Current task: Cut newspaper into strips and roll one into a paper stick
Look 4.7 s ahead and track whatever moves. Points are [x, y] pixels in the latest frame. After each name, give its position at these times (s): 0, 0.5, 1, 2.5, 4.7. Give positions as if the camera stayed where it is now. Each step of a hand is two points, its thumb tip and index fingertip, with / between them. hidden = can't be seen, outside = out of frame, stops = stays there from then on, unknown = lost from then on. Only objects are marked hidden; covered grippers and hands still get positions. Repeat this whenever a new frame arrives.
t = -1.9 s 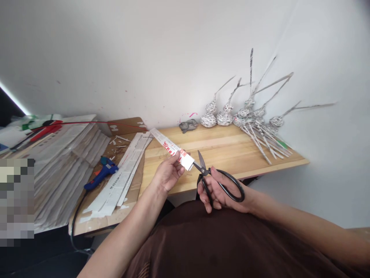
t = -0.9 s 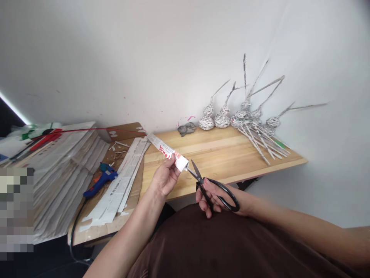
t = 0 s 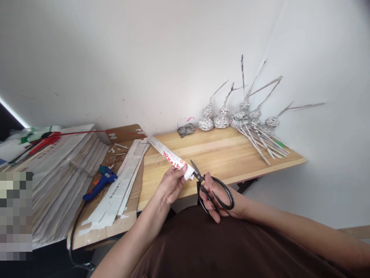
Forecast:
newspaper strip with red lettering: [169, 155] [171, 154] [174, 156] [161, 157] [168, 168]
left hand: [188, 166]/[185, 163] [173, 153]/[178, 154] [179, 157]/[181, 161] [174, 162]/[175, 160] [173, 165]/[174, 168]
right hand: [208, 172]/[203, 200] [204, 182]/[213, 203] [206, 178]/[205, 203] [202, 192]/[207, 208] [197, 190]/[203, 213]

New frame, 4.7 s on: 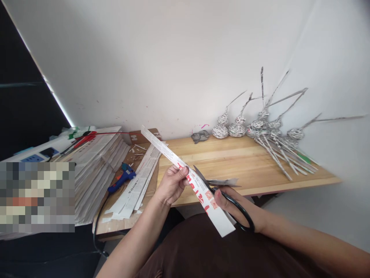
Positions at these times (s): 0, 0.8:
right hand: [213, 194]/[217, 219] [210, 193]/[213, 210]

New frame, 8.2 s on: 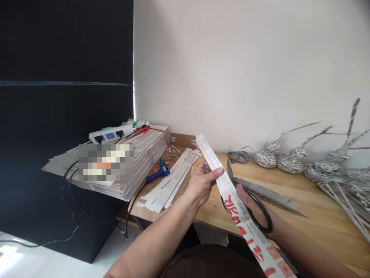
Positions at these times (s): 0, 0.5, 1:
black-handled scissors: [242, 192] [242, 192] [250, 198]
newspaper strip with red lettering: [231, 201] [232, 202] [238, 206]
left hand: [224, 168]/[215, 163] [223, 169]/[221, 168] [229, 171]/[226, 169]
right hand: [235, 183]/[229, 203] [240, 183]/[233, 211] [244, 191]/[245, 209]

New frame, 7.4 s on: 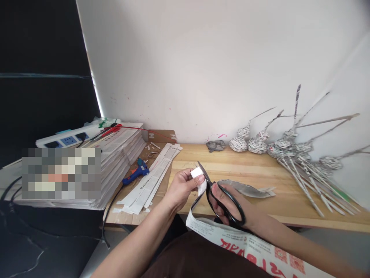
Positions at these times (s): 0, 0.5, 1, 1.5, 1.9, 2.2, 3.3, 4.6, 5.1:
black-handled scissors: [216, 193] [239, 178] [240, 171] [240, 177] [234, 184] [237, 185] [221, 191] [211, 200] [211, 202]
newspaper strip with red lettering: [225, 238] [223, 212] [198, 169] [191, 169] [193, 174] [187, 177] [182, 175] [188, 176] [190, 172]
newspaper strip with black lettering: [242, 188] [205, 169] stops
left hand: [206, 177]/[202, 180] [181, 160]/[179, 159] [169, 142]/[165, 143] [161, 143]/[158, 147] [150, 146]/[153, 152] [147, 149]/[152, 150] [132, 124]/[143, 124] [197, 179]/[192, 176] [195, 167]/[197, 174]
right hand: [209, 189]/[217, 207] [234, 186]/[239, 182] [232, 176]/[238, 175] [232, 183]/[238, 180] [234, 189]/[233, 186] [231, 190]/[234, 186] [210, 205]/[217, 200] [199, 207]/[207, 211] [201, 211]/[210, 214]

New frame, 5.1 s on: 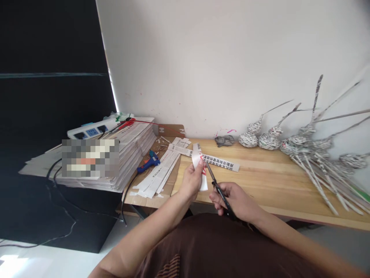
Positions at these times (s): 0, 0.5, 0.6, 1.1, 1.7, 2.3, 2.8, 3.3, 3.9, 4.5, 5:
black-handled scissors: [219, 190] [223, 200] [223, 199] [222, 197] [225, 192] [226, 194] [231, 198] [232, 199] [233, 202] [236, 206] [234, 200]
newspaper strip with red lettering: [199, 163] [194, 150] [193, 147] [194, 150] [200, 159] [199, 162] [200, 163] [202, 165] [199, 164] [199, 164] [202, 165]
right hand: [208, 197]/[217, 201] [218, 197]/[218, 214] [219, 194]/[218, 212] [217, 193]/[218, 210] [221, 183]/[215, 203] [223, 183]/[218, 207] [229, 184]/[223, 211] [229, 186]/[225, 214] [227, 194]/[237, 219] [231, 194]/[236, 220] [229, 188]/[232, 216]

